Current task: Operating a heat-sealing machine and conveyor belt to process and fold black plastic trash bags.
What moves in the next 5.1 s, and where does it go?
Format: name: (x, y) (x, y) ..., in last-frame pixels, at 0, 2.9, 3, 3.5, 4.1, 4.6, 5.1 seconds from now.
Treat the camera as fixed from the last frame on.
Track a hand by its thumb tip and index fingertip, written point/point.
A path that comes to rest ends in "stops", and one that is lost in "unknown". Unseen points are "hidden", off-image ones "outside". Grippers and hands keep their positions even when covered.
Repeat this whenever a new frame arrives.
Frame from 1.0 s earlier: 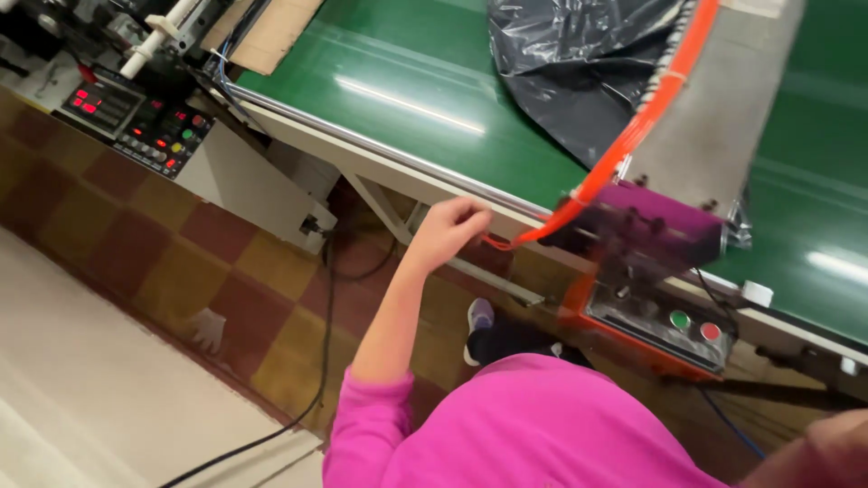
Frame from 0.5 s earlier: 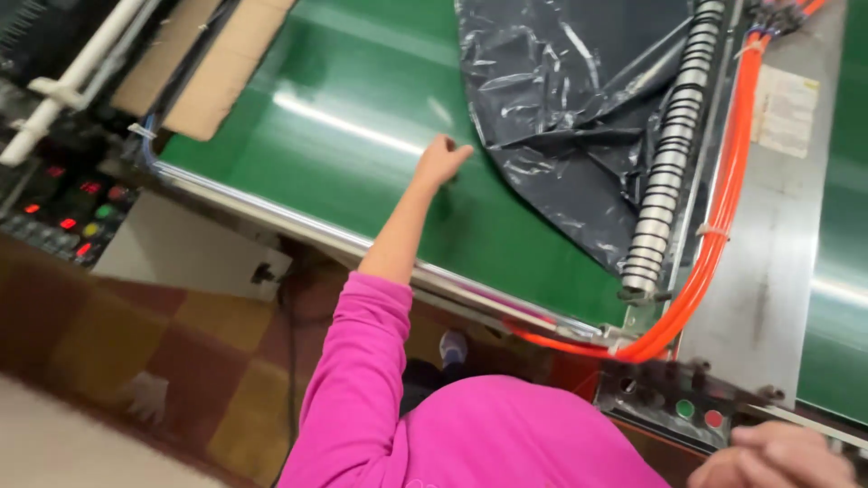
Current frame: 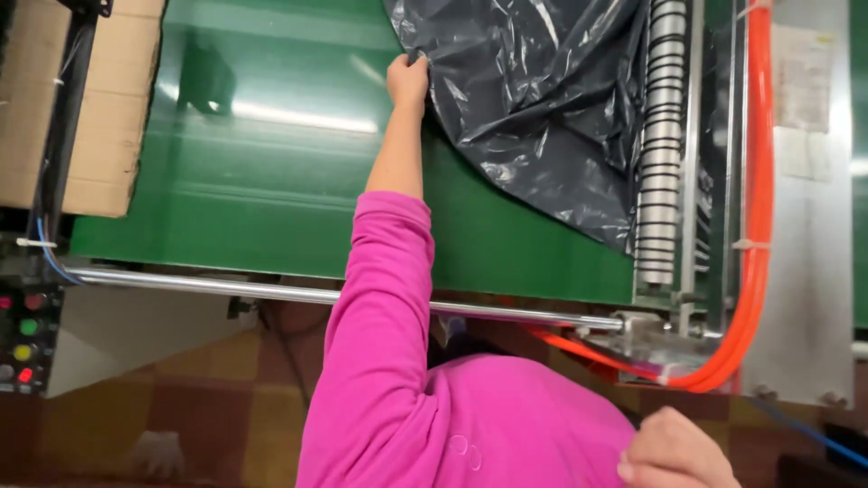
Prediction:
black plastic trash bag: (536, 95) (313, 255) (322, 246) (342, 223) (296, 292) (345, 418) outside
left hand: (423, 53)/(414, 59) outside outside (128, 416)/(84, 400) outside (110, 197)/(71, 189) outside/(329, 458)
right hand: (607, 486)/(614, 462) (519, 96)/(529, 80) (528, 83)/(534, 66) (466, 120)/(482, 101) (345, 454)/(318, 387) outside outside

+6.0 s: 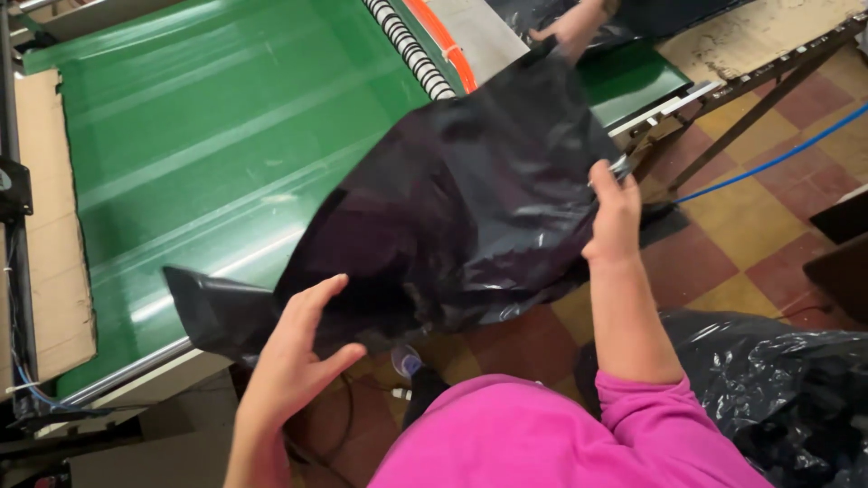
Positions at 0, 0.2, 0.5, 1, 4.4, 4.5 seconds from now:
black plastic trash bag: (448, 217) (457, 240) (479, 299) (515, 300) (94, 18) (150, 57)
left hand: (359, 349)/(339, 277) (396, 324)/(366, 247) (433, 291)/(406, 228) (461, 302)/(453, 276) (76, 102)/(62, 88) (129, 161)/(117, 146)
right hand: (604, 165)/(596, 151) (551, 212)/(543, 209) (511, 295)/(511, 299) (497, 291)/(475, 228) unknown

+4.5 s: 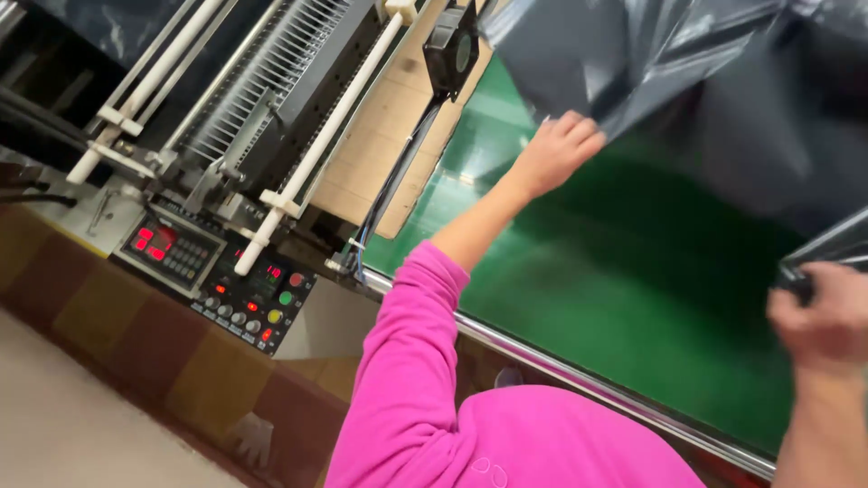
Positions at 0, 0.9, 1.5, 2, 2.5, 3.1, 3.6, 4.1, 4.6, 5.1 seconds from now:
black plastic trash bag: (739, 95) (618, 186) (567, 197) (548, 189) (559, 203) (550, 192) (525, 171) (488, 168) (507, 168) (569, 186)
left hand: (587, 149)/(599, 135) (499, 256)/(501, 242) (432, 217)/(429, 225) (388, 228)/(388, 226) (411, 211)/(419, 225) (411, 217)/(404, 212) (417, 200)/(398, 196) (391, 176)/(352, 183) (386, 170)/(329, 180) (407, 162)/(351, 163)

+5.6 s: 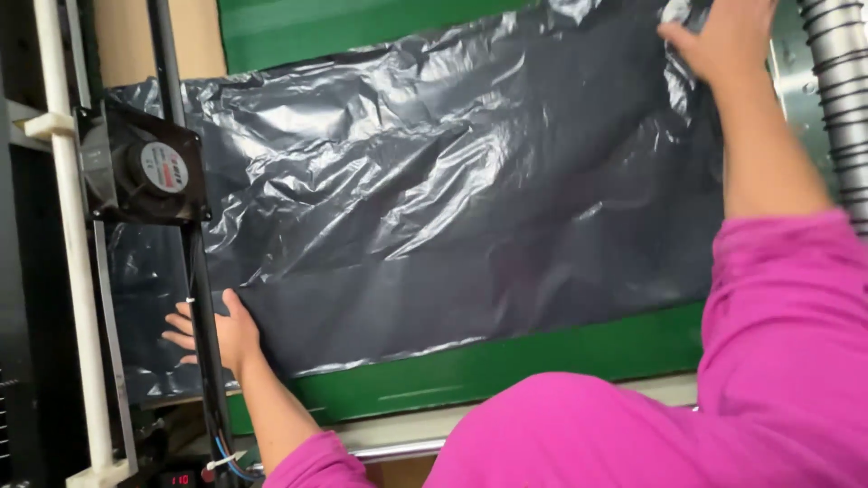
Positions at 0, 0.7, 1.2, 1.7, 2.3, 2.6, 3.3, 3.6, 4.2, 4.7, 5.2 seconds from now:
black plastic trash bag: (434, 197) (447, 192) (435, 191) (429, 212) (448, 186) (454, 170) (472, 164) (458, 162) (433, 175) stops
left hand: (230, 289)/(177, 305) (238, 277)/(198, 279) (260, 136)/(219, 128) unknown

